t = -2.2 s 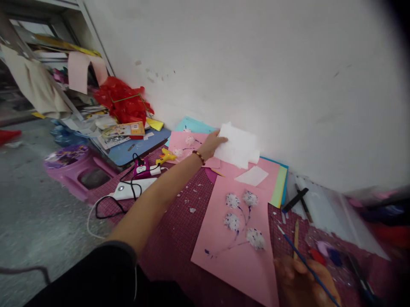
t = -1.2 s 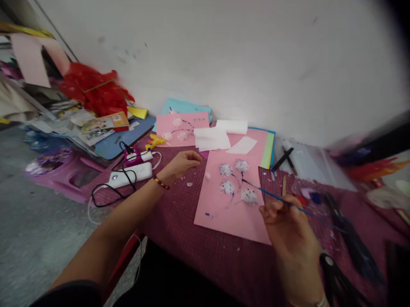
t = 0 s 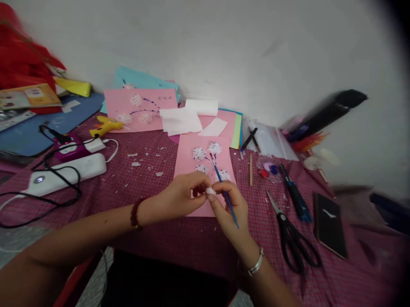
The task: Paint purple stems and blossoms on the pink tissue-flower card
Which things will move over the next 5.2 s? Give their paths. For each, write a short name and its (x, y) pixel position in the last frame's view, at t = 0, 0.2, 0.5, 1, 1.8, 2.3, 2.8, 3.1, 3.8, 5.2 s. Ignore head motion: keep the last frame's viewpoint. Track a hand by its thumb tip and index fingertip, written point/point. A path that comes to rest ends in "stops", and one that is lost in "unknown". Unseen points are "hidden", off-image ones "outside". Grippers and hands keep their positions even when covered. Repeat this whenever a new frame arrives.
blue paintbrush: (224, 189) (226, 191) (218, 191) (215, 205) (220, 201) (211, 202) (212, 206) (227, 197) (229, 187) (224, 198)
small white tissue wad: (210, 191) (211, 189) (207, 191) (187, 169) (181, 161) (186, 167) (184, 165) (185, 167) (186, 170) (189, 175)
left hand: (208, 195)/(210, 195) (210, 198)/(216, 189) (203, 195)/(208, 194) (190, 174)/(184, 171) (183, 164)/(180, 163) (187, 171)/(184, 171) (185, 168)/(181, 168) (186, 171)/(183, 170) (186, 173)/(181, 172) (185, 178)/(185, 180)
right hand: (213, 194)/(213, 190) (212, 194)/(214, 191) (208, 195)/(208, 188) (218, 211)/(202, 204) (225, 207)/(214, 198) (211, 209)/(200, 195) (213, 211)/(201, 200) (231, 200)/(223, 193) (232, 189)/(226, 186) (225, 197)/(217, 194)

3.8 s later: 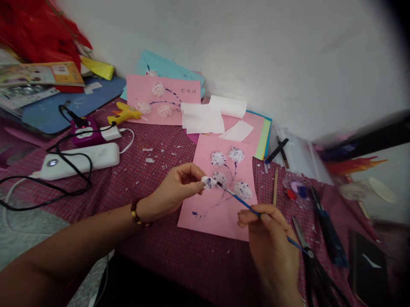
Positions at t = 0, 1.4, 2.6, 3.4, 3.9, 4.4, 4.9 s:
blue paintbrush: (259, 214) (252, 227) (261, 225) (259, 230) (247, 235) (238, 233) (241, 237)
small white tissue wad: (208, 182) (210, 187) (214, 188) (209, 189) stops
left hand: (207, 186)/(201, 183) (204, 190)/(205, 193) (204, 195)/(212, 200) (206, 189)/(205, 189) (203, 186)/(205, 188) stops
right hand: (262, 217)/(256, 212) (252, 225)/(244, 221) (257, 219)/(250, 216) (252, 226)/(244, 223) (239, 230)/(230, 227) (235, 229)/(225, 225) (236, 231)/(225, 228)

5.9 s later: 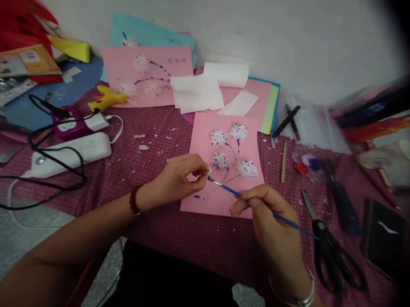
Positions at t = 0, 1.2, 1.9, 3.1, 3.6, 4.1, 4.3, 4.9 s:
blue paintbrush: (260, 207) (258, 203) (262, 200) (261, 185) (275, 183) (263, 183) (274, 182) (269, 184)
small white tissue wad: (209, 174) (204, 172) (207, 177) (213, 186) (210, 187) (212, 185) (212, 183) (209, 186)
left hand: (201, 173)/(206, 176) (204, 172)/(200, 171) (205, 178)/(201, 175) (213, 188)/(208, 185) (209, 186)/(204, 184) (211, 186)/(206, 183) (210, 183)/(204, 180) (206, 184)/(205, 178)
right hand: (251, 197)/(245, 198) (253, 196)/(246, 197) (254, 194)/(249, 195) (261, 182)/(256, 185) (270, 180)/(265, 182) (263, 178)/(260, 181) (273, 178)/(270, 181) (271, 179)/(267, 182)

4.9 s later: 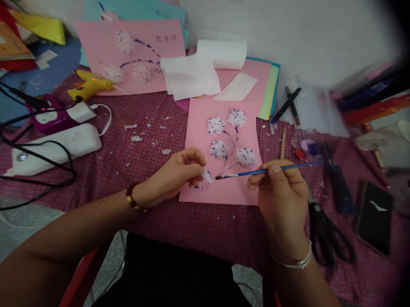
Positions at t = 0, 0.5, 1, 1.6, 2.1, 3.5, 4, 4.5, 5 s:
blue paintbrush: (269, 171) (266, 169) (272, 167) (271, 166) (272, 167) (271, 174) (276, 174) (264, 170) (277, 175)
small white tissue wad: (207, 176) (210, 175) (215, 174) (217, 172) (214, 171) (211, 176) (215, 177) (220, 183) (214, 178)
left hand: (205, 174)/(203, 168) (210, 172)/(208, 168) (215, 178)/(214, 172) (210, 173)/(215, 176) (205, 172)/(208, 174) (205, 177)/(207, 179) (204, 178)/(209, 181) (209, 183)/(215, 186) (207, 178)/(211, 180)
right hand: (272, 165)/(267, 168) (269, 164)/(265, 166) (270, 161)/(265, 165) (270, 162)/(265, 165) (275, 164)/(270, 165) (268, 170)/(262, 171) (270, 170)/(264, 171) (265, 164)/(261, 170) (281, 168)/(274, 174)

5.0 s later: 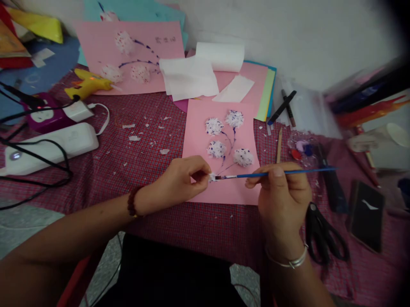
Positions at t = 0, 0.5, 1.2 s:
right hand: (277, 168)/(271, 173) (263, 171)/(256, 174) (284, 164)/(277, 167)

